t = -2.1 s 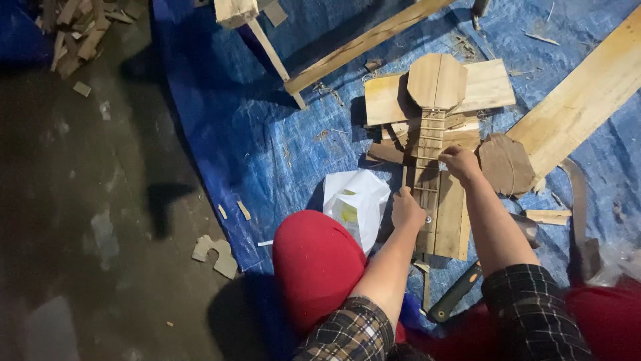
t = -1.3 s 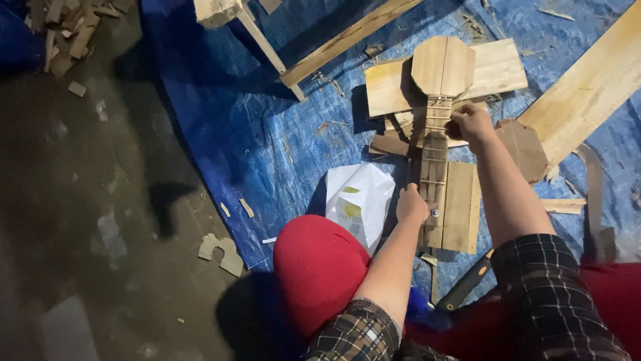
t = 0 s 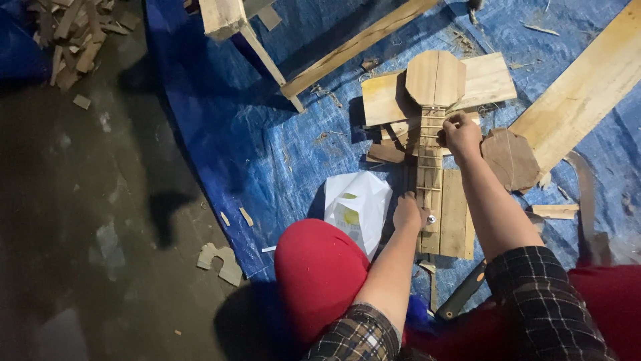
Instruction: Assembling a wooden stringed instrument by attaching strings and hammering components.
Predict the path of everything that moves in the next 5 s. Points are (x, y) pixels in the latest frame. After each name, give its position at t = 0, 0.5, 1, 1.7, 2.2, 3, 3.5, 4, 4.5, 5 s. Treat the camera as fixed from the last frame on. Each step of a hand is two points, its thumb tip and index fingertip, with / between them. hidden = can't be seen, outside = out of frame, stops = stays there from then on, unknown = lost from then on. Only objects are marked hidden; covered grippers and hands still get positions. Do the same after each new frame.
thin tan string: (497, 118) (499, 125) (497, 126) (496, 124) (490, 143) stops
left hand: (424, 208)/(408, 196) (424, 205)/(408, 194) (423, 205)/(408, 194) (424, 205)/(407, 193) (425, 204)/(406, 196) (414, 210)/(408, 195) (411, 206)/(407, 196) (412, 209)/(407, 199) stops
right hand: (443, 124)/(444, 121) (441, 125)/(441, 121) (440, 125)/(441, 121) (434, 125)/(437, 124) (421, 154)/(420, 154) (427, 159)/(427, 161) (428, 162)/(427, 162) stops

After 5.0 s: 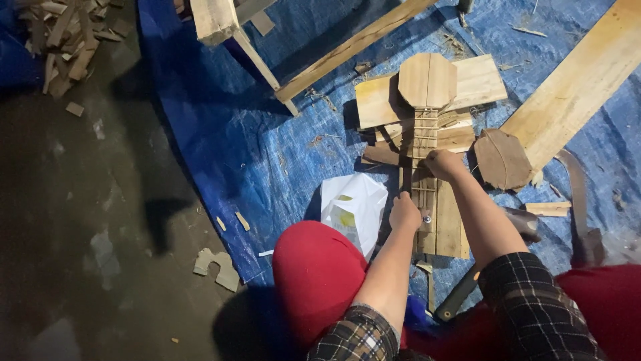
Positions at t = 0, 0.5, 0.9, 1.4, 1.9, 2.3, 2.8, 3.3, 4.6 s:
wooden stringed instrument with octagonal body: (426, 135) (425, 136) (425, 135) (423, 132) (421, 134) (419, 141) (414, 143) stops
thin tan string: (485, 138) (484, 139) (483, 137) (482, 133) (478, 133) (470, 122) (456, 128) (445, 136) (446, 169)
left hand: (410, 210)/(406, 200) (409, 211)/(405, 200) (409, 211)/(404, 200) (409, 209)/(404, 197) (405, 211)/(407, 219) (423, 227)/(401, 225) (420, 230)/(399, 228) (405, 228)/(399, 227) (418, 205)/(400, 211)
right hand: (426, 163)/(427, 164) (427, 162)/(427, 162) (427, 160)/(426, 160) (428, 156)/(425, 154) (431, 130)/(433, 129) (432, 117)/(434, 116) (412, 118)/(415, 116) (427, 124)/(429, 122) (426, 146)/(422, 140)

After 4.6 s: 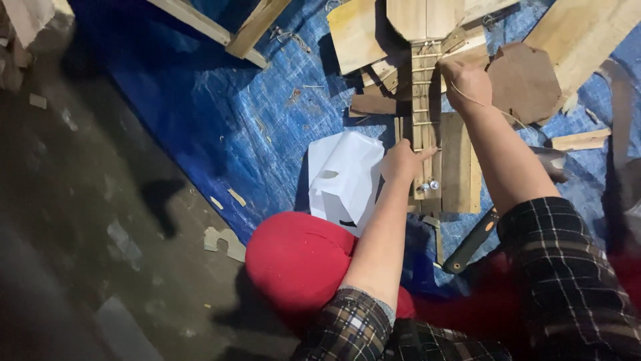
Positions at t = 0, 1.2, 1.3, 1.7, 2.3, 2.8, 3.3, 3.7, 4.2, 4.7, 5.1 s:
wooden stringed instrument with octagonal body: (426, 70) (434, 95) (437, 93) (438, 98) (435, 95) (433, 90) (433, 94) (435, 101) (440, 102) stops
thin tan string: (471, 100) (460, 106) (457, 104) (474, 78) (474, 73) (442, 110) (446, 143) (444, 178) (404, 135) stops
left hand: (433, 149)/(412, 157) (434, 178)/(423, 179) (447, 163)/(431, 168) (452, 155)/(428, 163) (451, 157)/(433, 170) (438, 162)/(430, 169) (429, 165)/(429, 172) (428, 168)/(427, 174) (432, 94)/(424, 94) stops
right hand: (444, 71)/(440, 64) (439, 79)/(440, 81) (434, 82)/(434, 83) (443, 64)/(443, 69) (435, 60)/(439, 62) (407, 71)/(416, 76) (425, 125)/(421, 120) (430, 130)/(425, 121) (431, 141)/(422, 131) stops

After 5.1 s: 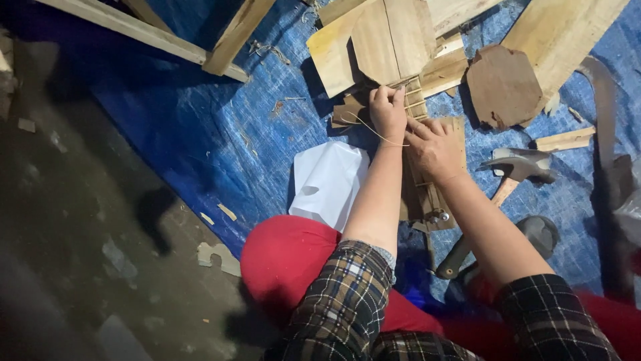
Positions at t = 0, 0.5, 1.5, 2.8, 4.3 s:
wooden stringed instrument with octagonal body: (411, 102) (415, 101) (416, 99) (408, 100) (418, 141)
thin tan string: (379, 135) (386, 150) (382, 144) (370, 168) (379, 161)
left hand: (405, 89)/(396, 96) (408, 86)/(393, 85) (401, 83)/(398, 85) (391, 86)/(393, 92) (418, 126)/(414, 124)
right hand: (406, 139)/(400, 131) (420, 151)/(414, 146) (414, 142)/(402, 135) (414, 86)/(414, 64) (415, 163)/(416, 160)

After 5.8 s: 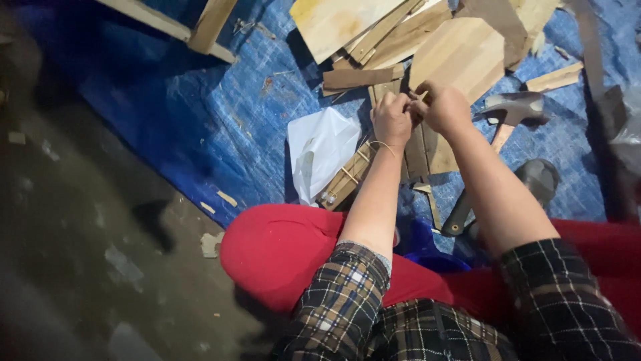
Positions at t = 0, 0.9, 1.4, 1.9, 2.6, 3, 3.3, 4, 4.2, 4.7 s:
claw hammer with black grip: (496, 146) (488, 129) (452, 148) (450, 139) (453, 128) (454, 127) (449, 137) (454, 141) (449, 147) (471, 145)
right hand: (418, 106)/(419, 94) (482, 114)/(477, 115) (439, 137)/(430, 111) (437, 131)/(435, 102) (439, 120)/(440, 81) (440, 118)/(440, 79) (434, 127)/(433, 99) (437, 131)/(440, 108) (434, 137)/(432, 108) (462, 132)/(485, 100)

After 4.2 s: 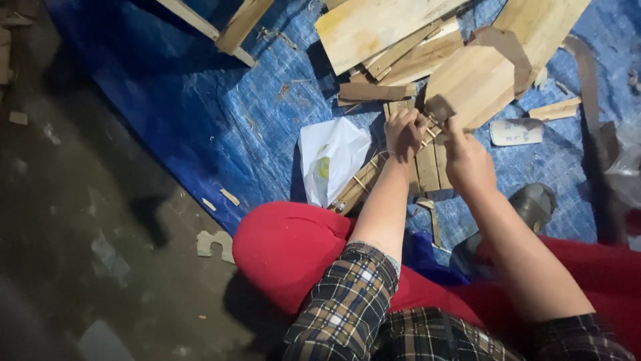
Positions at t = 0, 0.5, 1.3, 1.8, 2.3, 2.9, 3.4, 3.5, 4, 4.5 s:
wooden stringed instrument with octagonal body: (420, 128) (421, 125) (416, 131) (414, 135) (419, 123) (423, 121) (450, 108) (452, 109) (456, 111) (461, 107)
claw hammer with black grip: (464, 153) (486, 152) (513, 173) (506, 174) stops
thin tan string: (390, 152) (394, 151) (392, 152) (390, 155) (390, 146) (388, 150) (396, 156) (399, 156) (393, 166) hidden
left hand: (421, 115)/(419, 122) (427, 118)/(420, 119) (425, 121)/(418, 122) (422, 122)/(417, 124) (426, 115)/(420, 116) (425, 116)/(422, 114) (434, 108)/(439, 105) (435, 111)/(440, 108) (432, 123)/(435, 120) (430, 120)/(432, 116)
right hand: (448, 144)/(448, 116) (476, 140)/(500, 111) (507, 171)/(526, 160) outside (454, 139)/(456, 143) (426, 120)/(433, 125) (460, 104)/(465, 106) (462, 104)/(468, 104) (471, 104)/(475, 104) (471, 110)/(489, 99)

